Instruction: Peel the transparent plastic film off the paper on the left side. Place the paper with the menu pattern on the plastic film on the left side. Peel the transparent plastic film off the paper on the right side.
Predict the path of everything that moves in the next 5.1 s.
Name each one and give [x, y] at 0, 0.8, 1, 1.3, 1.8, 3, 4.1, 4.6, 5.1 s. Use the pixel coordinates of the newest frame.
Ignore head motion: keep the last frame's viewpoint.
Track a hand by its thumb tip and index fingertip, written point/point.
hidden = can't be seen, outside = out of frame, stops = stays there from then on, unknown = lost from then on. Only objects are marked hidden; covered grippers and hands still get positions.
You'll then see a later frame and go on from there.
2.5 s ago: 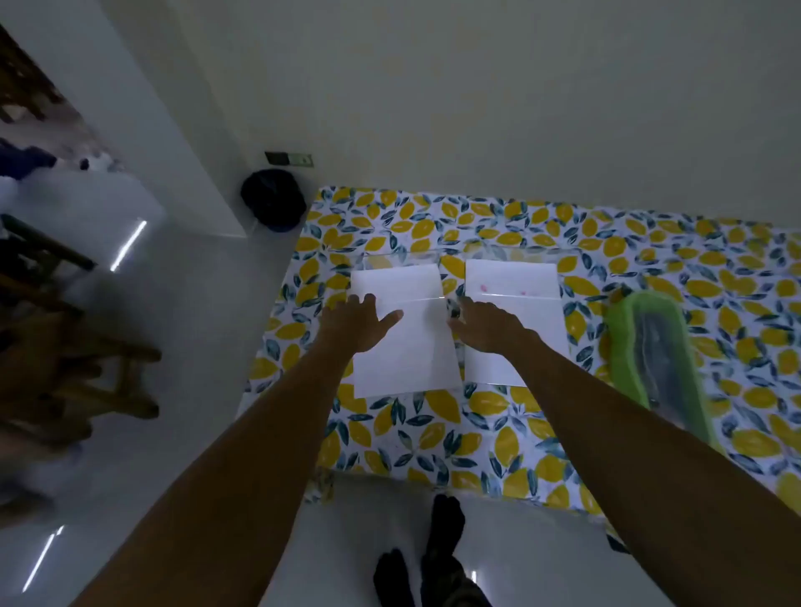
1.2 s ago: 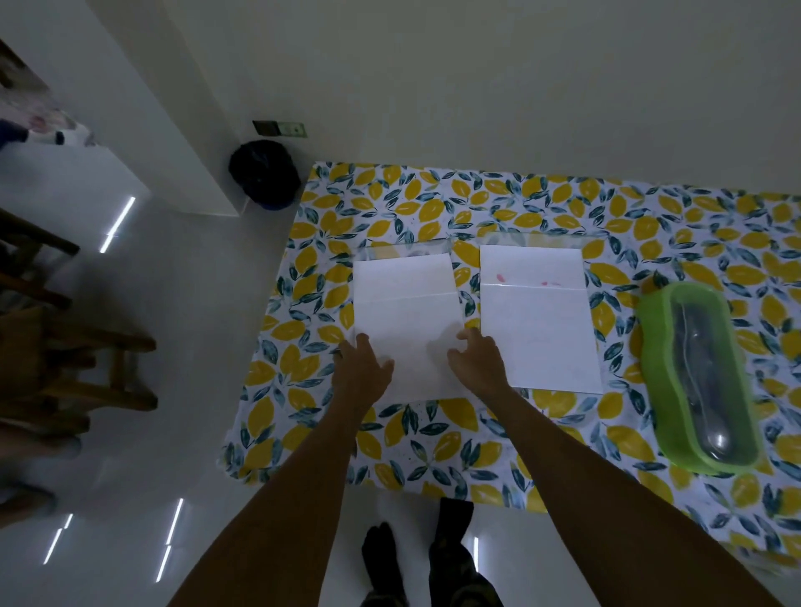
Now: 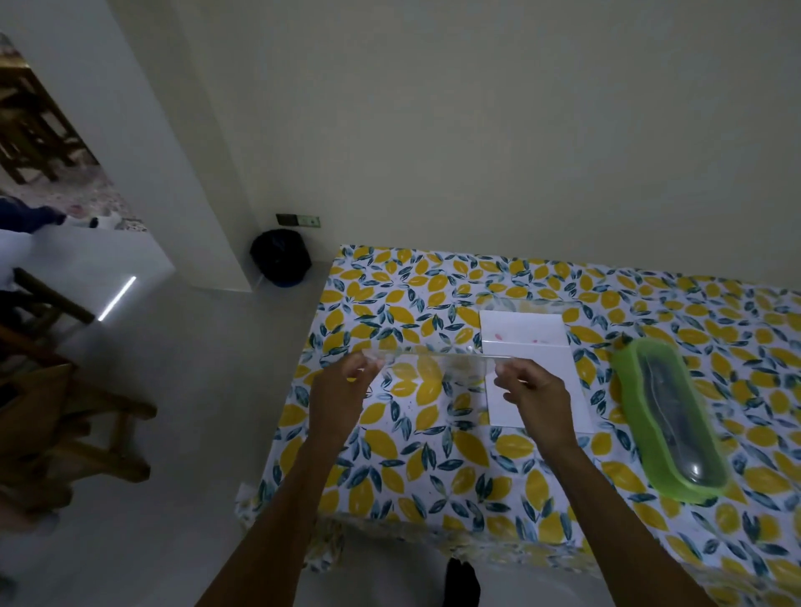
Thai food menu in clear stand: [432, 360] [433, 316] stops
Chinese food menu in clear stand: [532, 363] [532, 363] [532, 363] [532, 363] [532, 363] [534, 365] [578, 416] [599, 367] [580, 326]
left hand: [380, 362]/[382, 371] [379, 298]/[370, 302] [377, 298]/[372, 303] [377, 303]/[371, 294] [398, 321]/[377, 306] [523, 413]/[499, 397] [540, 457]/[525, 426] [571, 340]/[562, 340] [557, 273]/[550, 276]
right hand: [501, 371]/[496, 365] [489, 305]/[491, 309] [487, 303]/[489, 309] [488, 303]/[490, 312] [515, 341]/[515, 350] [578, 419]/[587, 407] [655, 467]/[659, 453] [693, 363]/[695, 367] [653, 290]/[665, 308]

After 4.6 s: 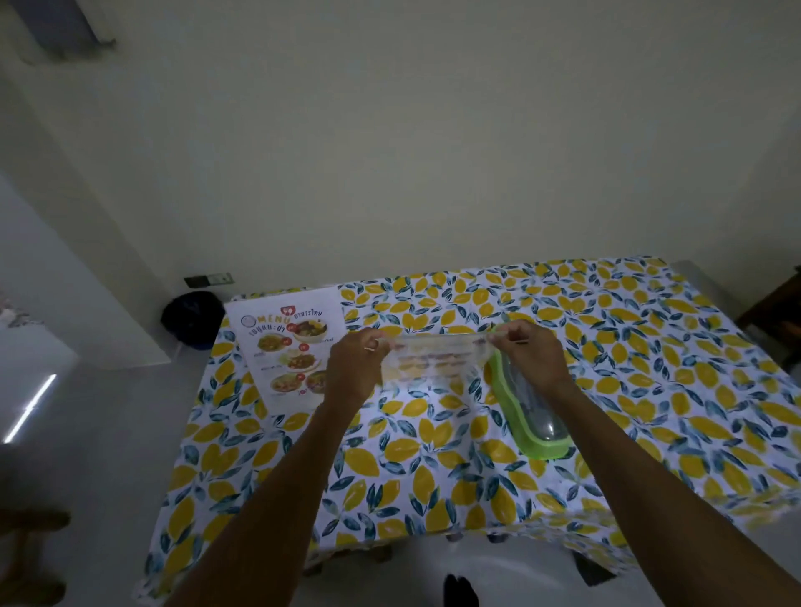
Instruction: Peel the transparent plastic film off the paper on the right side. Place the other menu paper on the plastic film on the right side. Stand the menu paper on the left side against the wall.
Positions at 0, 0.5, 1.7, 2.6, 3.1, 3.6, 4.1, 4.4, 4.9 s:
Thai food menu in clear stand: [290, 350] [290, 350] [290, 350] [290, 350] [299, 346] [288, 328] [242, 258] stops
Chinese food menu in clear stand: [434, 358] [427, 327] [430, 320] stops
left hand: [391, 341]/[389, 342] [385, 285]/[383, 288] [367, 314]/[356, 318] [226, 391]/[213, 392] [259, 365]/[234, 356] [245, 341]/[239, 344] [202, 267]/[194, 270] [208, 263]/[200, 266] [209, 265]/[206, 266]
right hand: [490, 337]/[496, 340] [469, 283]/[483, 296] [466, 315]/[484, 305] [336, 373]/[356, 356] [340, 358]/[346, 347] [335, 337]/[341, 339] [285, 268]/[292, 271] stops

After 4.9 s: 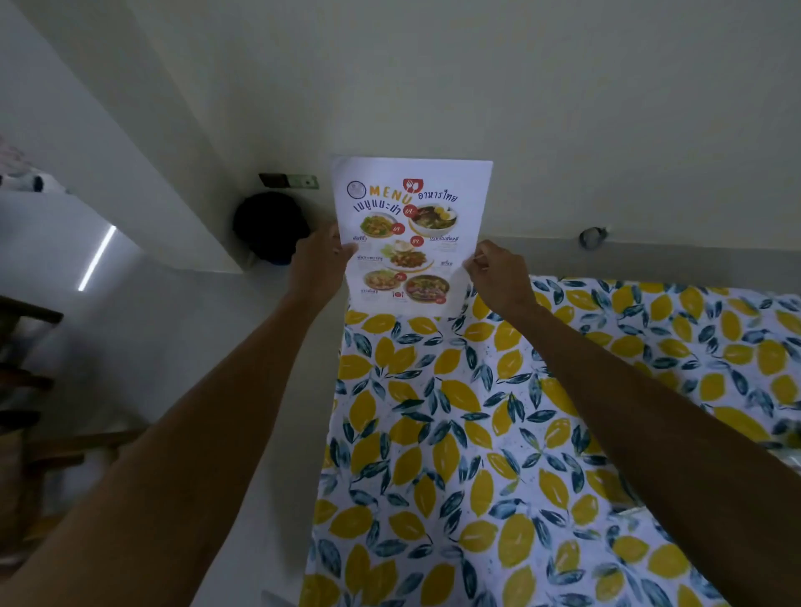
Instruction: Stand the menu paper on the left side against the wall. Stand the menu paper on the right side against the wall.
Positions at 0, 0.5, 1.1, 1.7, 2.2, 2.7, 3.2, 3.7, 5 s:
Chinese food menu in clear stand: outside outside outside outside outside outside [776, 481] outside outside
left hand: [353, 244]/[344, 240] [353, 250]/[345, 250] [354, 261]/[338, 251] [377, 326]/[345, 302] [562, 508]/[513, 455] [752, 547]/[700, 482] [721, 506]/[689, 472] outside outside
right hand: [468, 259]/[475, 265] [470, 266]/[478, 278] [466, 278]/[474, 268] [504, 334]/[514, 309] [701, 557]/[688, 498] outside outside outside outside

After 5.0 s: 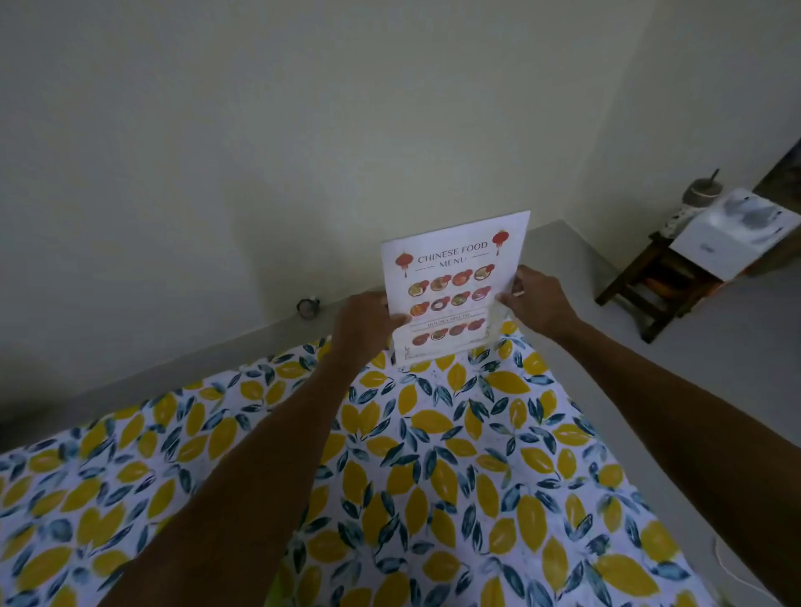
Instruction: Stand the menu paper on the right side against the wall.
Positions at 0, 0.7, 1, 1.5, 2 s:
Chinese food menu in clear stand: [452, 290] [448, 275] [443, 272] [443, 265] [442, 263]
left hand: [411, 319]/[400, 308] [415, 298]/[404, 289] [411, 301]/[401, 288] [410, 294]/[403, 283] [412, 292]/[398, 282]
right hand: [498, 295]/[508, 286] [487, 279]/[498, 275] [484, 275]/[494, 274] [485, 266]/[493, 265] [486, 265]/[493, 261]

